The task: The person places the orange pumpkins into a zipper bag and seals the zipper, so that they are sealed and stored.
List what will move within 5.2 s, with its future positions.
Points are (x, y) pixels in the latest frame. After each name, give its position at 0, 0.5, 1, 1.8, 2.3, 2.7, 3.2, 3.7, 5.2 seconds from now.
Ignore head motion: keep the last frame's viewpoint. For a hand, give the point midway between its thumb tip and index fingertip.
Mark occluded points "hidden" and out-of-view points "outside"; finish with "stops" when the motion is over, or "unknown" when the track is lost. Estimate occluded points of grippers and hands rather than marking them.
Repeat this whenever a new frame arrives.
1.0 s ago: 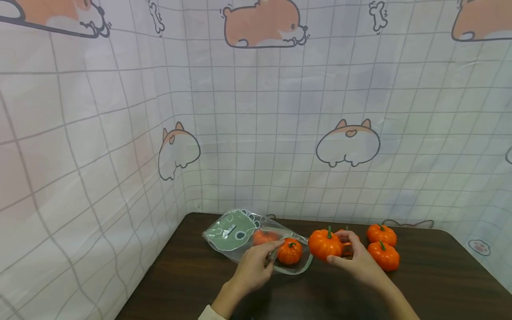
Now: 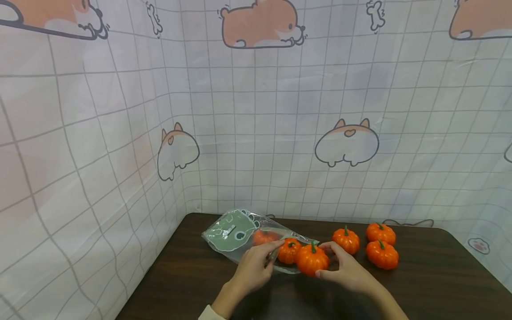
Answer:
small orange pumpkin: (290, 252) (290, 252) (290, 252) (290, 252) (291, 250) (289, 249) (288, 247) (280, 244) (279, 240)
small orange pumpkin: (312, 260) (311, 265) (310, 267) (308, 266) (305, 264) (302, 265) (300, 265) (295, 263) (295, 259)
right hand: (314, 254) (313, 258) (311, 260) (310, 260) (310, 260) (309, 264) (308, 266) (303, 266) (299, 260)

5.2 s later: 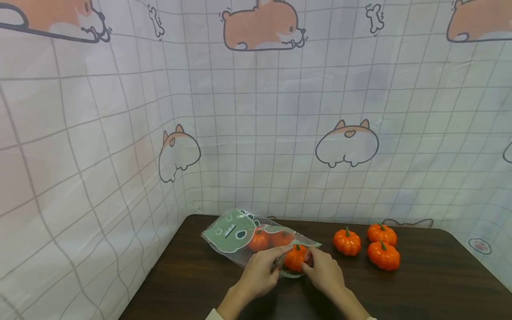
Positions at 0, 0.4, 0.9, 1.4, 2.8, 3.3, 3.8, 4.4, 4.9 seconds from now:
right hand: (301, 260) (295, 258) (297, 257) (312, 246) (377, 229) (384, 234) (382, 240) (381, 245) (380, 247)

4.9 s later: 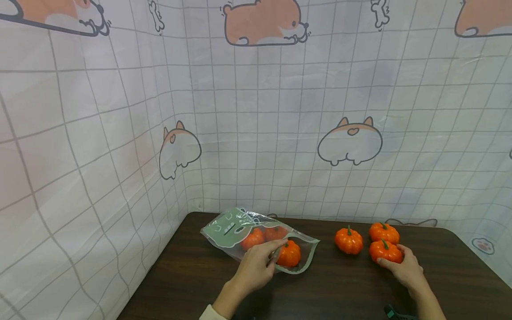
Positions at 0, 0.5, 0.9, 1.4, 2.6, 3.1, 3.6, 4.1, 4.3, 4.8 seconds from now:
small orange pumpkin: (386, 253) (385, 253) (386, 253) (387, 247) (369, 232) (353, 236) (342, 240) (329, 248) (324, 251) (316, 258)
right hand: (383, 247) (383, 246) (383, 246) (385, 240) (366, 227) (353, 231) (341, 234) (329, 241) (324, 244) (316, 250)

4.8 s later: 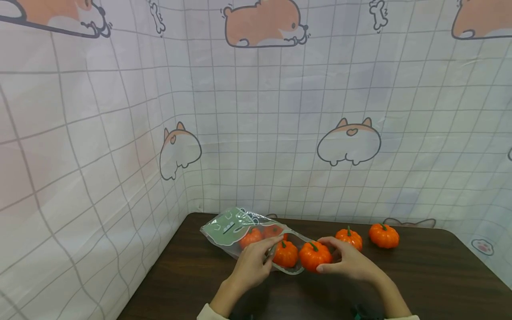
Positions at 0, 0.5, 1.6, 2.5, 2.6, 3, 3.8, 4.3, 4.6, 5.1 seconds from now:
small orange pumpkin: (272, 235) (272, 235) (272, 235) (272, 235) (272, 235) (272, 235) (266, 230) (262, 229) stops
small orange pumpkin: (285, 254) (285, 254) (285, 254) (280, 252) (280, 253) (277, 252) (259, 245) (250, 244) stops
small orange pumpkin: (315, 257) (310, 262) (303, 263) (299, 260) (299, 261) (297, 261) (287, 259) (275, 258) stops
right hand: (315, 249) (309, 254) (301, 256) (299, 255) (300, 255) (300, 257) (291, 260) (285, 264) (284, 265) (297, 253)

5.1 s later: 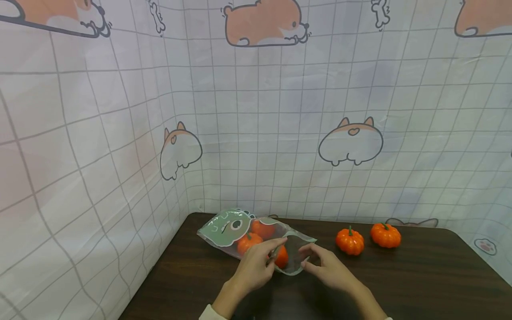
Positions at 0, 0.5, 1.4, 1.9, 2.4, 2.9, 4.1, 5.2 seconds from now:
small orange pumpkin: (350, 242) (350, 242) (350, 242) (350, 242) (350, 241) (350, 241) (354, 245) (359, 249)
right hand: (298, 253) (321, 240) (355, 241) (355, 242) (352, 239) (350, 238) (354, 241) (359, 245)

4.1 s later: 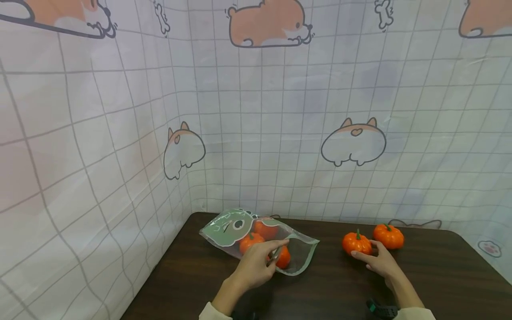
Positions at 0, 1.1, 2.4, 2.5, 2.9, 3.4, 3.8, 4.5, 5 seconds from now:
small orange pumpkin: (357, 245) (361, 250) (344, 239) (342, 240) (335, 243) (325, 249) (319, 251) (311, 257) (308, 258)
right hand: (357, 241) (362, 246) (344, 236) (343, 236) (336, 239) (326, 244) (319, 247) (311, 252) (308, 253)

